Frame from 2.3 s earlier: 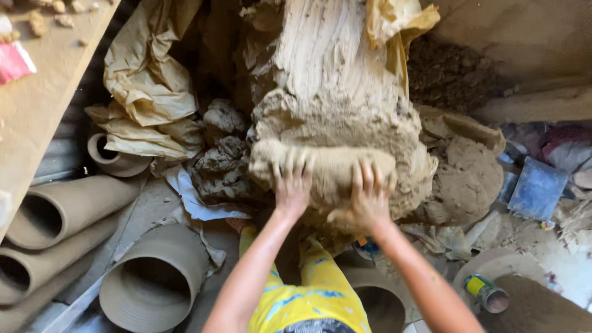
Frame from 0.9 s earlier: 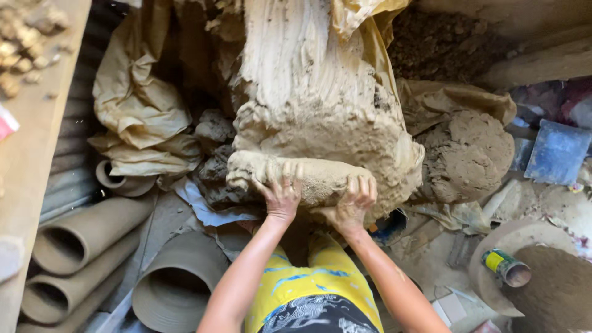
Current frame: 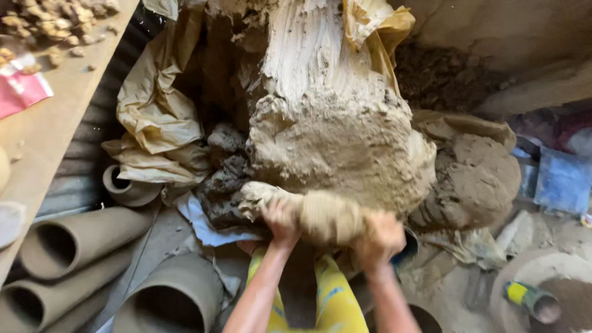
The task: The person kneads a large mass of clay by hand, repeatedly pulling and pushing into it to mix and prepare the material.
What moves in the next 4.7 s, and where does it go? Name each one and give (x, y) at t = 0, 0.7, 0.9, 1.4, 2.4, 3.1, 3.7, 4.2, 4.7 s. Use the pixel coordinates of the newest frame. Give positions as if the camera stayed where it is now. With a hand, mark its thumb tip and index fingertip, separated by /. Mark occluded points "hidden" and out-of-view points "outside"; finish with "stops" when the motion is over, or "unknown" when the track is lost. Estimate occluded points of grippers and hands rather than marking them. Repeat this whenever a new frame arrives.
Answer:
rolled lump of wet clay: (319, 215) (305, 122) (323, 118) (304, 187) (313, 116) (313, 114) (310, 117) (319, 118) (307, 144)
left hand: (303, 198)/(303, 194) (296, 154)/(266, 104) (340, 127)/(294, 67) (290, 192)/(296, 171) (298, 120)/(297, 108) (293, 120)/(297, 101) (299, 120)/(296, 107) (290, 117)/(297, 98) (302, 119)/(298, 112)
right hand: (366, 215)/(364, 209) (327, 141)/(322, 141) (335, 50)/(342, 75) (309, 227)/(330, 173) (306, 176)/(310, 161) (321, 147)/(315, 134) (298, 163)/(288, 152) (309, 168)/(310, 156) (269, 48)/(288, 7)

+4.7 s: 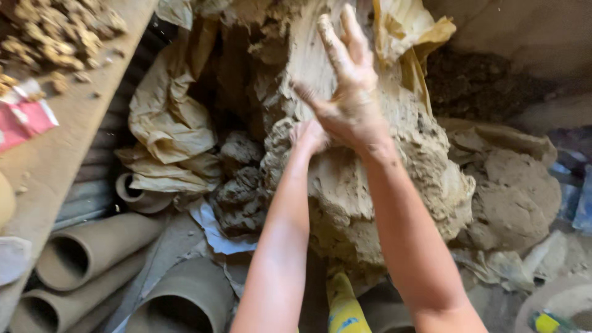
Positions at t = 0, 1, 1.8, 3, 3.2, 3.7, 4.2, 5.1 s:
rolled lump of wet clay: (333, 159) (329, 202) (359, 141) (352, 147) (355, 147) (349, 146) (356, 132) (341, 173)
left hand: (331, 132)/(327, 122) (322, 208)/(329, 194) (325, 122)/(328, 126) (330, 124)/(321, 143) (330, 124)/(324, 131) (320, 126)/(320, 129) (337, 132)/(337, 117) (320, 152)/(327, 148)
right hand: (320, 78)/(354, 28) (345, 224)/(367, 203) (366, 196)/(363, 177) (338, 197)/(340, 186) (340, 186)/(340, 176) (461, 190)/(465, 181) (392, 109)/(413, 70) (358, 170)/(369, 152)

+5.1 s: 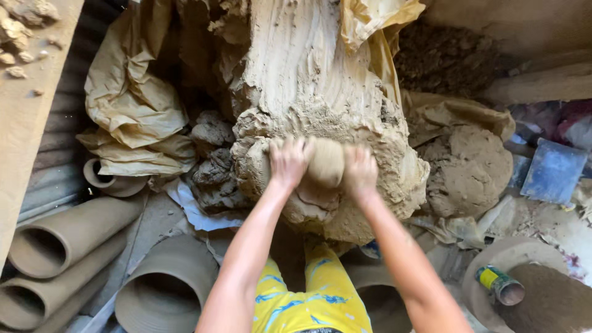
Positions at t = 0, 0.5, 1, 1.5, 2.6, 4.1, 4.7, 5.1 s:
rolled lump of wet clay: (322, 166) (334, 177) (322, 200) (345, 147) (343, 150) (339, 146) (341, 145) (334, 190)
left hand: (301, 147)/(307, 142) (313, 193)/(328, 151) (312, 200)/(320, 186) (319, 130)/(324, 131) (313, 140)/(321, 130) (311, 137)/(319, 130) (320, 119)/(325, 118) (330, 221)/(334, 170)
right hand: (339, 163)/(349, 145) (347, 204)/(364, 180) (328, 224)/(360, 198) (361, 161)/(372, 149) (331, 180)/(334, 178) (335, 172)/(334, 177) (512, 207)/(512, 200) (355, 127)/(379, 86)

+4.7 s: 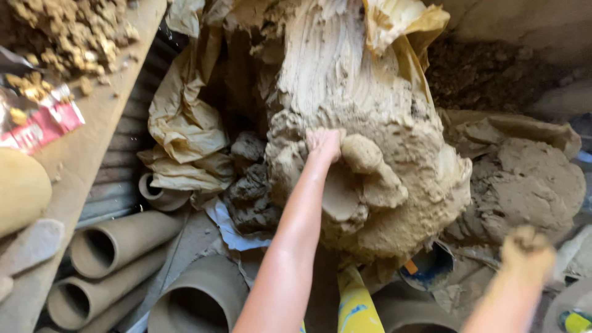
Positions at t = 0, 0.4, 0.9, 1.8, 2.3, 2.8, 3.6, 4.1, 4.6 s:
rolled lump of wet clay: (357, 165) (349, 201) (342, 216) (329, 248) (321, 160) (330, 158) (333, 141) (332, 195) (330, 188)
left hand: (337, 142)/(341, 141) (348, 235)/(347, 181) (331, 218)/(343, 200) (328, 233)/(334, 231) (290, 216)/(274, 161) (333, 195)/(316, 141) (302, 136)/(305, 134) (326, 222)/(310, 163) (309, 179)/(309, 172)
right hand: (546, 222)/(546, 214) (354, 127)/(375, 95) (333, 258)/(374, 218) (370, 251)/(375, 245) (327, 170)/(320, 153) (329, 169)/(350, 131) (349, 131)/(360, 121) (350, 239)/(349, 213) (347, 185)/(353, 160)

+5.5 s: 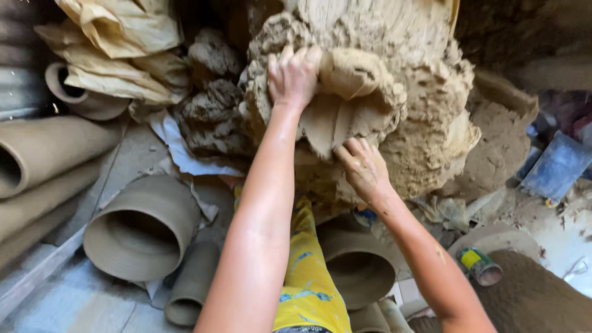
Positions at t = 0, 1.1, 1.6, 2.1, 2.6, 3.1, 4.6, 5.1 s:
rolled lump of wet clay: (344, 85) (340, 87) (342, 96) (330, 77) (337, 101) (323, 151) (344, 101) (340, 120)
left hand: (310, 56)/(315, 46) (302, 60)/(308, 62) (304, 66)/(310, 63) (312, 65)/(314, 54) (344, 156)/(330, 89) (311, 144)/(324, 126) (303, 160)/(313, 73) (317, 149)/(320, 93)
right hand: (351, 160)/(340, 147) (305, 146)/(313, 142) (487, 156)/(498, 155) outside (418, 41)/(408, 56) (316, 191)/(363, 156) (373, 157)/(360, 122) (341, 168)/(389, 105)

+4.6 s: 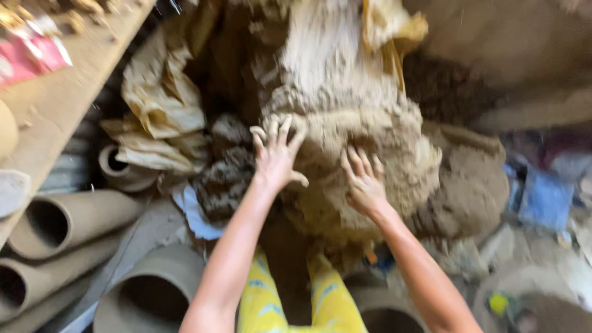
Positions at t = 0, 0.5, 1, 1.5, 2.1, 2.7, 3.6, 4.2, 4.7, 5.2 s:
rolled lump of wet clay: (328, 134) (329, 151) (324, 148) (332, 115) (335, 108) (340, 113) (331, 149) (323, 119) (327, 158) (319, 167)
left hand: (306, 184)/(304, 119) (316, 179)/(312, 134) (302, 141)/(303, 129) (288, 124)/(300, 111) (324, 99)/(307, 86) (323, 99)/(313, 84) (323, 166)/(308, 121) (293, 115)/(298, 105) (320, 180)/(320, 128) (304, 165)/(308, 149)
right hand: (358, 172)/(342, 146) (336, 185)/(361, 134) (339, 148)/(347, 124) (351, 111)/(359, 102) (365, 135)/(359, 121) (410, 203)/(419, 189) (324, 174)/(354, 131) (344, 108)/(345, 106) (329, 200)/(345, 171) (328, 180)/(356, 156)

